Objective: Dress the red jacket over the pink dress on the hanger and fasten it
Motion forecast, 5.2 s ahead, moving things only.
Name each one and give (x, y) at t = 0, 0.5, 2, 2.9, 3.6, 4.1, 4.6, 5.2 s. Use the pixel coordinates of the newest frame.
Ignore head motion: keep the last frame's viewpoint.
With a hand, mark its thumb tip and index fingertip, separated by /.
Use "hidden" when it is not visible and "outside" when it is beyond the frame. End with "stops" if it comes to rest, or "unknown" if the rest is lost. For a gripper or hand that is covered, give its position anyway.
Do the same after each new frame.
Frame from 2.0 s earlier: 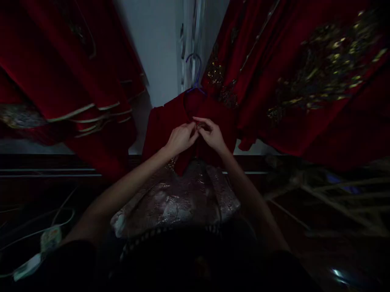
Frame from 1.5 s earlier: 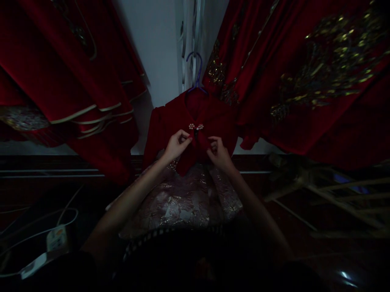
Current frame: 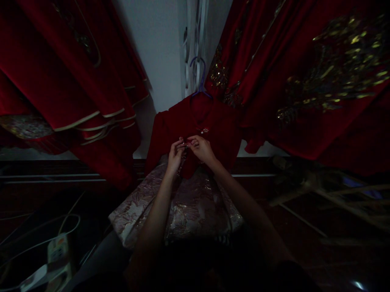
left hand: (184, 148)/(182, 142) (183, 148)/(182, 143) (181, 154)/(180, 150) (191, 165)/(192, 163) (188, 166)/(191, 165) (190, 167)/(191, 166) (189, 166)/(192, 166) (186, 163)/(188, 160)
right hand: (190, 146)/(188, 140) (188, 143)/(185, 139) (195, 159)/(193, 157) (196, 167)/(197, 160) (195, 168)/(198, 166) (195, 165)/(197, 164) (194, 165)/(197, 164) (202, 160)/(202, 157)

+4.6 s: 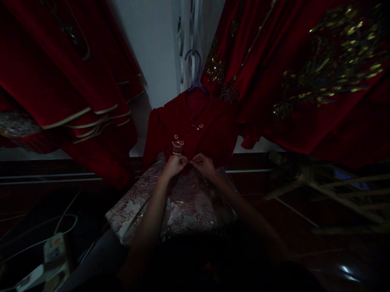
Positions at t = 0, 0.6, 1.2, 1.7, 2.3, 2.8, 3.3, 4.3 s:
left hand: (185, 163)/(189, 163) (183, 159)/(185, 156) (187, 163)/(186, 161) (190, 161)/(188, 160) (190, 156)/(190, 157) (179, 140)/(180, 140) (186, 137)/(189, 140) (199, 118)/(198, 123)
right hand: (191, 162)/(194, 160) (198, 156)/(199, 154) (192, 164)/(193, 158) (191, 162)/(192, 159) (194, 162)/(194, 160) (202, 159)/(201, 157) (201, 163)/(201, 161) (209, 168)/(207, 165)

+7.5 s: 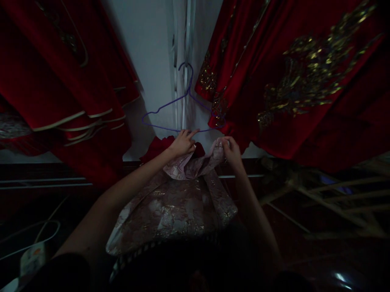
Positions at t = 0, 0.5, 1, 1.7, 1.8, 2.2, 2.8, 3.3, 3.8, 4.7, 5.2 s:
pink brocade dress: (182, 199) (176, 200) (177, 201) (178, 194) (179, 190) (178, 190) (178, 190) (179, 189) (178, 190) (179, 188) (181, 185)
purple hanger: (186, 96) (181, 93) (185, 94) (188, 96) (189, 94) (188, 94) (188, 94) (192, 95) (192, 95) (195, 95) (196, 94)
left hand: (195, 146)/(193, 145) (179, 155)/(178, 155) (186, 155)/(183, 155) (159, 124)/(161, 125) (141, 123)/(142, 125) (136, 126)/(138, 129) (145, 114)/(147, 118) (149, 124)/(152, 126) (160, 117)/(162, 122) (156, 122)/(159, 127) unknown
right hand: (224, 141)/(222, 142) (234, 141)/(231, 142) (228, 135)/(226, 137) (219, 113)/(218, 111) (220, 112)/(220, 110) (221, 113)/(219, 112) (219, 113)/(217, 113) (221, 109)/(221, 110) (222, 107)/(220, 108) (209, 93)/(208, 99) (208, 93)/(207, 100)

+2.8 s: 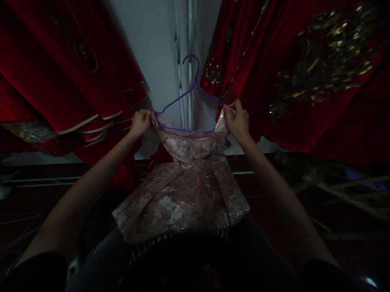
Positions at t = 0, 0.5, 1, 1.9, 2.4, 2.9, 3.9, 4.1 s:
red jacket: (161, 154) (161, 154) (161, 154) (161, 154) (157, 152) (154, 149) (151, 145) (150, 144)
purple hanger: (194, 89) (198, 90) (198, 89) (201, 89) (202, 89) (200, 89) (199, 91) (195, 91)
left hand: (152, 113)/(154, 117) (156, 123)/(159, 124) (167, 114)/(169, 120) (163, 120)/(166, 124) unknown
right hand: (226, 107)/(225, 106) (229, 101)/(228, 103) (229, 100)/(227, 101) (215, 86)/(214, 92) (214, 86)/(213, 94) (213, 88)/(210, 97) (211, 92)/(207, 97) (207, 98)/(204, 98)

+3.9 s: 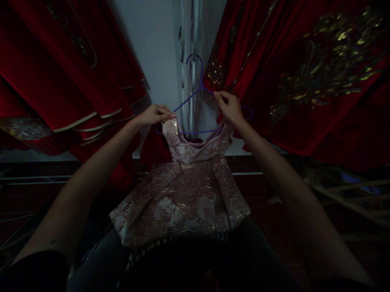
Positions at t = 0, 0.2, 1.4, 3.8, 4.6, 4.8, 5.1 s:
red jacket: (155, 148) (155, 147) (156, 139) (166, 131) (185, 129) (186, 130) (190, 127)
pink brocade dress: (189, 187) (189, 187) (191, 187) (183, 194) (183, 202) stops
purple hanger: (202, 91) (199, 91) (200, 90) (193, 89) (196, 89) stops
right hand: (215, 93)/(210, 97) (211, 98)/(207, 99) (211, 99)/(208, 97) (196, 129)/(199, 123) (262, 112)/(261, 105) (256, 120)/(258, 112) (239, 121)/(237, 118)

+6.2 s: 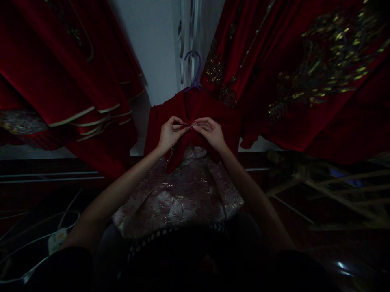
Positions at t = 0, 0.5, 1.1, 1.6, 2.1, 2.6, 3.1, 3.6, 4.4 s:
left hand: (190, 128)/(183, 124) (190, 130)/(188, 128) (190, 132)/(190, 129) (189, 133)/(191, 132) (189, 137)/(188, 139) (210, 154)/(208, 154) (199, 136)/(192, 135) (193, 150)/(190, 157) (179, 141)/(179, 138)
right hand: (195, 127)/(196, 122) (193, 127)/(195, 124) (193, 130)/(195, 124) (193, 130)/(197, 125) (206, 146)/(207, 139) (214, 141)/(217, 139) (213, 138)/(213, 136) (191, 157)/(197, 147) (184, 145)/(185, 141)

